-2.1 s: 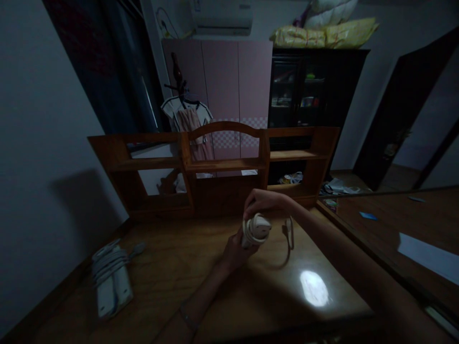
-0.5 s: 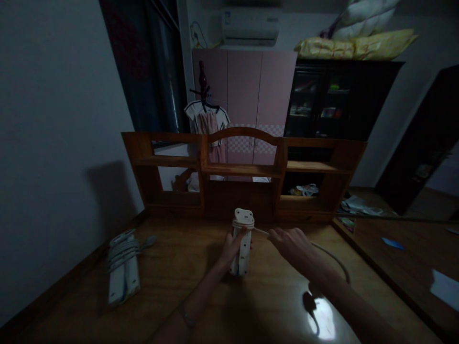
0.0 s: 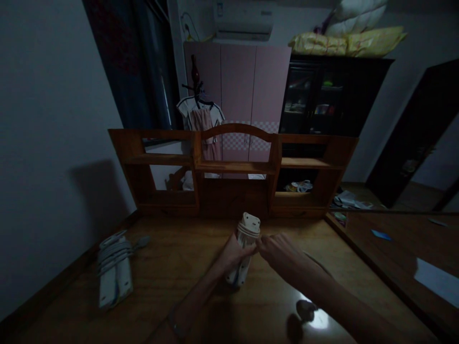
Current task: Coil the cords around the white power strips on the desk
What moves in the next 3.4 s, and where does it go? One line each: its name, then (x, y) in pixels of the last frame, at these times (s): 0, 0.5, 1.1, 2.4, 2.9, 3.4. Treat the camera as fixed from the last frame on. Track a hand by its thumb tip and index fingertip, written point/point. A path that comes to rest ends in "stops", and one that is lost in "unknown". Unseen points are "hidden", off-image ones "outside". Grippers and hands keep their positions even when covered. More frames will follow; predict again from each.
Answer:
cream-white power strip with cord: (244, 248) (256, 255) (258, 253) (242, 246) stops
left hand: (258, 247)/(249, 230) (271, 264)/(266, 240) (268, 259)/(264, 241) (248, 233)/(250, 238) (248, 233)/(247, 231) (249, 235)/(248, 234)
right hand: (271, 256)/(262, 255) (258, 245)/(265, 238) (256, 241)/(252, 229) (258, 234)/(255, 237) (271, 241)/(271, 246) (279, 252)/(275, 252)

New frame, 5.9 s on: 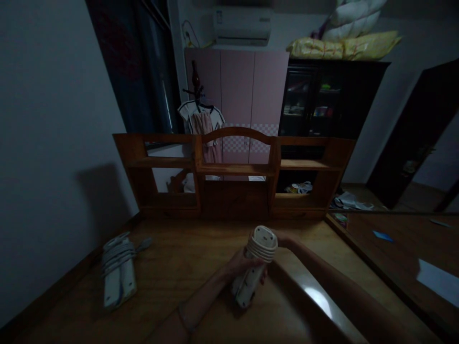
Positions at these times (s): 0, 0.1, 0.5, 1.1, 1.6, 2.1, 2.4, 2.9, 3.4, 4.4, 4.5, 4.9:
cream-white power strip with cord: (255, 267) (252, 261) (257, 264) (256, 259) (252, 252) (253, 251) (254, 252) (253, 253) (253, 250) (262, 252) stops
left hand: (262, 260)/(266, 259) (258, 251)/(263, 255) (259, 251)/(262, 259) (260, 247)/(259, 239) (254, 241)/(255, 236) (255, 242)/(255, 234) (255, 242)/(256, 235) (255, 243)/(255, 235) (257, 245)/(252, 231) (256, 243)/(256, 234) (255, 243)/(254, 230) (256, 243)/(249, 222)

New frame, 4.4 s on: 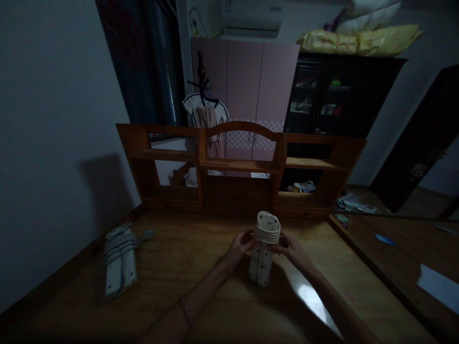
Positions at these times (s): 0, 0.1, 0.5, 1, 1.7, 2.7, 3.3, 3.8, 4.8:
cream-white power strip with cord: (263, 249) (263, 249) (262, 248) (267, 257) (268, 257) (289, 287) (293, 286) (316, 247) (323, 233)
left hand: (257, 239)/(258, 230) (257, 240)/(256, 226) (258, 239)/(251, 218) (260, 244)/(255, 221) (263, 249)/(258, 223) (273, 283)/(269, 233) (277, 280)/(272, 236) (269, 261)/(264, 231) (267, 255)/(265, 232)

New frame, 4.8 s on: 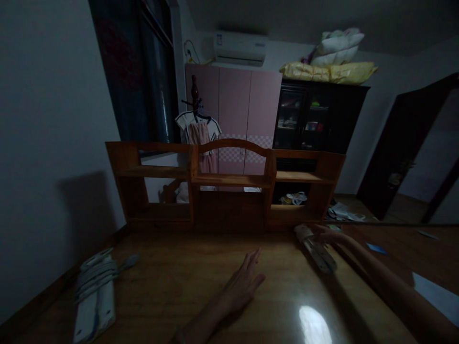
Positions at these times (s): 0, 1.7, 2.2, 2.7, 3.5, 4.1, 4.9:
white power strip with grey cord: (95, 294) (95, 294) (125, 285) (148, 278) (236, 258) stops
left hand: (262, 276)/(259, 250) (171, 242)/(163, 233) unknown
right hand: (310, 231)/(307, 222) (266, 252)/(261, 259) (262, 255)/(259, 263) (261, 257)/(258, 265) (257, 263)/(254, 253) (257, 261)/(255, 260) (256, 259)/(256, 257)

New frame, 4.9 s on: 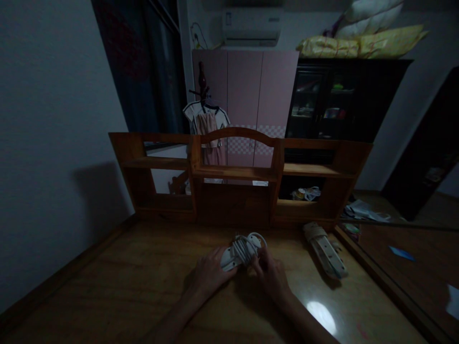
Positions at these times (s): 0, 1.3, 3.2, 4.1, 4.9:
white power strip with grey cord: (237, 254) (245, 262) (247, 266) (246, 269) (231, 244)
left hand: (235, 267)/(231, 252) (241, 278)/(238, 256) (241, 284)/(238, 259) (237, 284)/(240, 260) (230, 257)/(222, 242)

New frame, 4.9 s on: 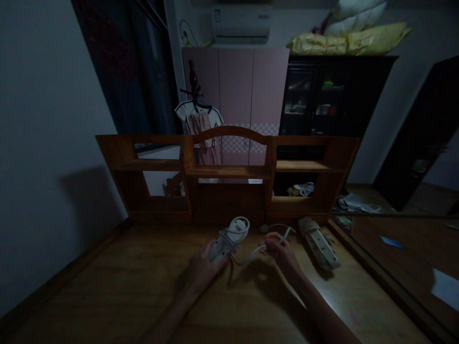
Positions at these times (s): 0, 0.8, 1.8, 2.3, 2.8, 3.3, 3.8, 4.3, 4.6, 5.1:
white power strip with grey cord: (227, 243) (244, 275) (205, 240) (251, 290) (248, 285) (234, 253) (228, 242) (244, 273) (219, 235) (240, 265)
left hand: (226, 255)/(218, 241) (237, 287)/(240, 261) (208, 242)/(202, 231) (244, 308)/(253, 266) (246, 301)/(246, 252) (234, 264)/(222, 233) (228, 253)/(213, 228) (240, 289)/(240, 249) (220, 249)/(211, 233) (230, 282)/(234, 251)
right hand: (270, 240)/(267, 239) (283, 234)/(276, 229) (251, 258)/(246, 251) (260, 246)/(245, 255) (260, 274)/(250, 249) (262, 247)/(264, 233) (265, 240)/(270, 231) (274, 238)/(270, 233) (273, 240)/(272, 234) unknown

